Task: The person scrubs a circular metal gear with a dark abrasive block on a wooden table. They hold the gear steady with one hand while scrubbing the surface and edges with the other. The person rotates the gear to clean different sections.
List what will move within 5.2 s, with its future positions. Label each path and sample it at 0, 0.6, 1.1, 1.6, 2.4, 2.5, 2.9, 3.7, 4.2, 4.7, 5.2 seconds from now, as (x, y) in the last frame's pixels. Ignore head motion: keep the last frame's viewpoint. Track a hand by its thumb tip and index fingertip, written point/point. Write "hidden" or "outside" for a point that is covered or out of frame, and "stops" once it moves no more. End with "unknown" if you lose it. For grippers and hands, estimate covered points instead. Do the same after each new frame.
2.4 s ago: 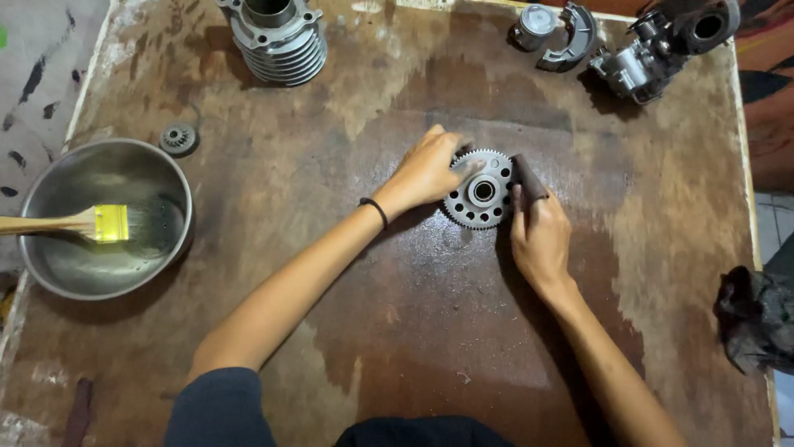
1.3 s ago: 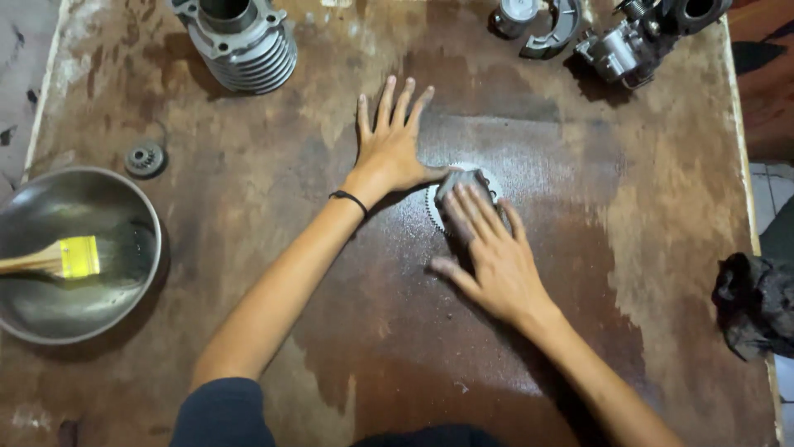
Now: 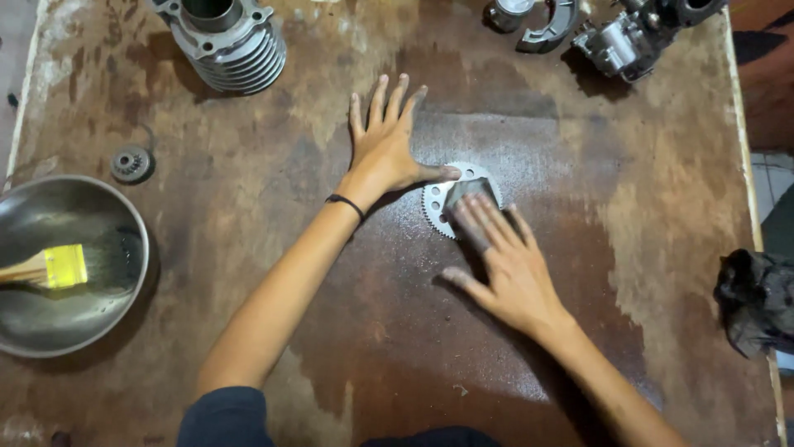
dark abrasive block: (469, 205) (484, 185) (499, 193) (498, 188) (494, 209) (489, 195) (494, 199) (494, 207) (488, 193) (487, 187) (487, 186)
left hand: (456, 186)/(417, 87) (454, 183)/(419, 87) (459, 179)/(448, 142) (452, 211)/(472, 193) (451, 217)/(467, 189) (461, 214)/(482, 169) (459, 209)/(471, 156) (448, 212)/(479, 176) (444, 211)/(480, 181) (441, 211)/(474, 179) (452, 215)/(478, 181)
right hand: (442, 276)/(464, 201) (438, 243)/(474, 167) (450, 248)/(496, 179) (460, 246)/(491, 187) (453, 270)/(489, 196) (448, 252)/(483, 184) (451, 258)/(485, 185) (444, 261)/(489, 186) (446, 266)/(483, 182) (446, 253)/(483, 174) (444, 246)/(482, 172)

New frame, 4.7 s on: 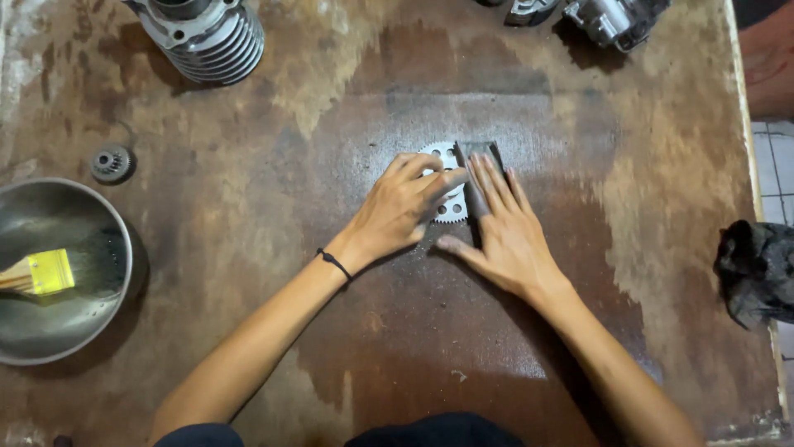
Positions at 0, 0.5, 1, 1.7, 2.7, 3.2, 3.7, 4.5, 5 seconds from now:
large perforated metal gear: (447, 183) (448, 187) (447, 189) (447, 196) (446, 204) (445, 204) (442, 204) (442, 207) (443, 211)
dark abrasive block: (479, 175) (479, 174) (479, 179) (486, 196) (483, 203) (486, 208) (485, 213) (482, 216) (481, 230)
left hand: (434, 201)/(465, 167) (444, 205)/(469, 170) (445, 213)/(472, 164) (434, 217)/(468, 164) (451, 209)/(437, 103) (450, 207)/(443, 82) (449, 204)/(459, 74) (439, 229)/(431, 193) (443, 231)/(442, 177)
right hand: (439, 244)/(475, 162) (436, 237)/(475, 160) (435, 232)/(475, 163) (436, 249)/(478, 179) (434, 257)/(479, 183) (435, 263)/(481, 188) (432, 266)/(480, 194) (429, 273)/(476, 200) (422, 286)/(477, 211)

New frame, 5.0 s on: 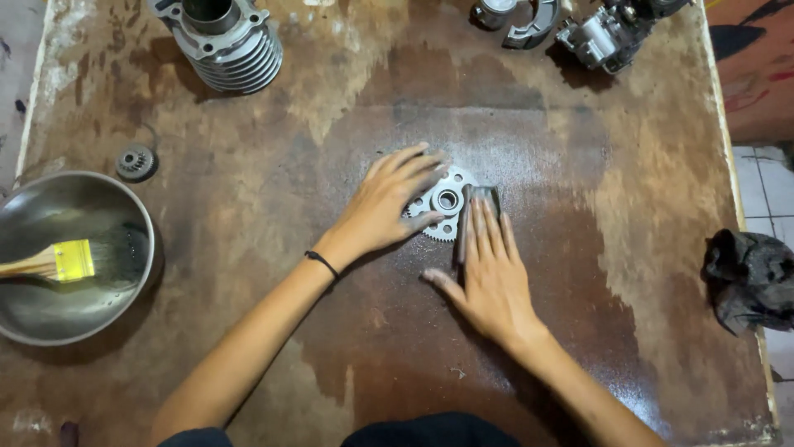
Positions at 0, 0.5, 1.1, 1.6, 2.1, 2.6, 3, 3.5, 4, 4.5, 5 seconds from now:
large perforated metal gear: (444, 202) (444, 208) (448, 213) (450, 212) (460, 209) (462, 214) (458, 213) stops
dark abrasive block: (480, 220) (481, 212) (484, 204) (484, 207) (490, 187) (494, 203) (491, 196) (489, 209) (490, 208) (480, 193) (482, 182)
left hand: (444, 221)/(443, 171) (448, 227)/(428, 196) (430, 256)/(439, 178) (443, 252)/(430, 181) (452, 233)/(460, 195) (448, 234)/(465, 210) (445, 233)/(460, 212) (453, 234)/(461, 214) (447, 229)/(459, 209) (438, 228)/(451, 216) (440, 229)/(457, 213)
right hand: (425, 272)/(476, 203) (428, 264)/(475, 196) (440, 258)/(479, 190) (439, 254)/(482, 188) (455, 239)/(483, 172) (446, 254)/(490, 190) (445, 249)/(486, 182) (441, 263)/(484, 197) (446, 263)/(485, 195) (439, 243)/(475, 180) (442, 235)/(477, 167)

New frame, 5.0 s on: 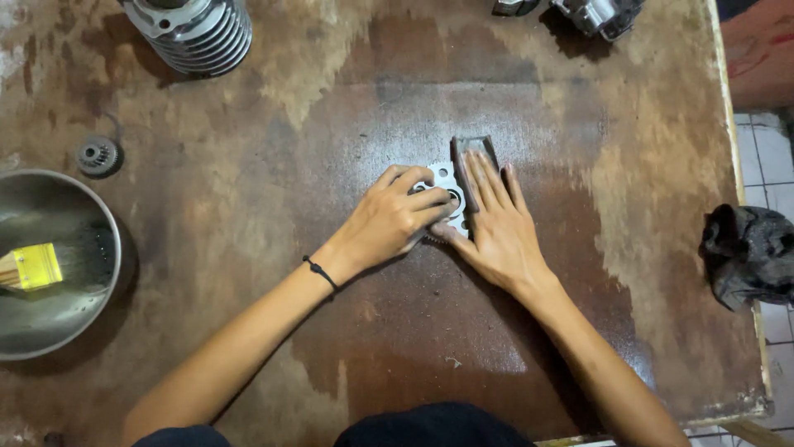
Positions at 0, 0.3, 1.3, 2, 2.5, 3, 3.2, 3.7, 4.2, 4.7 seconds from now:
dark abrasive block: (475, 171) (479, 187) (472, 246) (459, 262) (458, 261) (473, 243) (480, 227) (465, 244) (460, 247) (482, 216)
left hand: (432, 222)/(449, 205) (430, 223)/(448, 207) (444, 238)/(453, 203) (438, 234)/(452, 210) (437, 233)/(452, 208) stops
right hand: (434, 228)/(470, 154) (433, 246)/(475, 171) (419, 309)/(472, 228) (436, 319)/(444, 247) (435, 328)/(445, 249) (443, 299)/(468, 224) (455, 281)/(478, 209) (449, 304)/(458, 232) (433, 308)/(459, 229) (455, 274)/(482, 197)

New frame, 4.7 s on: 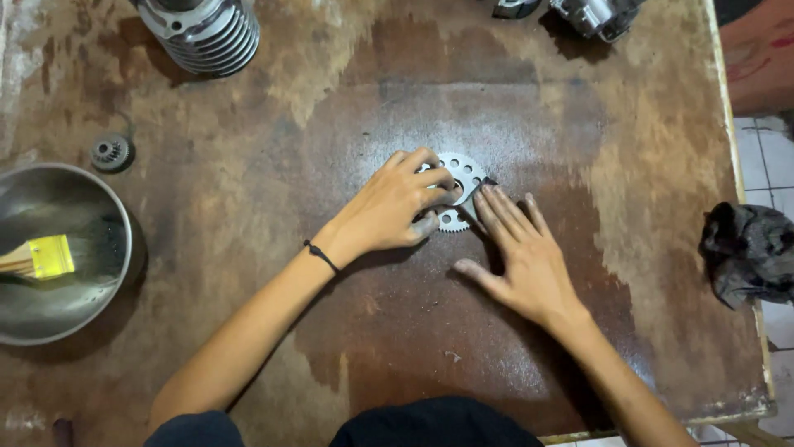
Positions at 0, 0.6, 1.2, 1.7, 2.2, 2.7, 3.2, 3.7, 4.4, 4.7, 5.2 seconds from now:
dark abrasive block: (483, 210) (484, 211) (489, 207) (465, 234) (466, 232) (478, 220) (461, 239) (483, 216) (464, 236) (472, 228) (478, 218)
right hand: (457, 266)/(483, 191) (457, 267)/(487, 195) (463, 261)/(487, 186) (447, 293)/(462, 217) (441, 294)/(468, 216) (453, 276)/(478, 203) (438, 307)/(459, 226) (455, 273)/(486, 198) (439, 300)/(466, 220) (443, 291)/(474, 211) (454, 274)/(482, 201)

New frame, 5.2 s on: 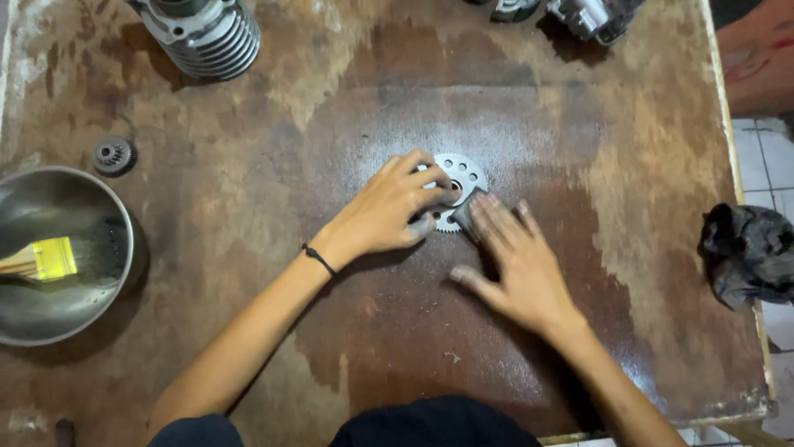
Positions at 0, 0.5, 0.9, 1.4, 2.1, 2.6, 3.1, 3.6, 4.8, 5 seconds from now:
large perforated metal gear: (452, 191) (449, 195) (447, 195) (450, 201) (443, 209) stops
dark abrasive block: (475, 219) (456, 241) (454, 241) (473, 231) (467, 244) (461, 243) (458, 240) (453, 252) stops
left hand: (431, 222)/(454, 196) (408, 197)/(428, 175) (402, 211)/(413, 186) (410, 249)/(424, 223) (405, 216)/(427, 194) (424, 222)/(439, 211) (422, 225)/(438, 210) (411, 222)/(420, 193) (395, 232)/(404, 210) (395, 235)/(405, 216)
right hand: (452, 275)/(479, 202) (433, 300)/(456, 224) (436, 295)/(454, 226) (445, 281)/(474, 211) (444, 308)/(460, 233) (436, 297)/(460, 221) (441, 287)/(456, 221) (435, 316)/(449, 239) (424, 309)/(445, 238) (422, 309)/(447, 235)

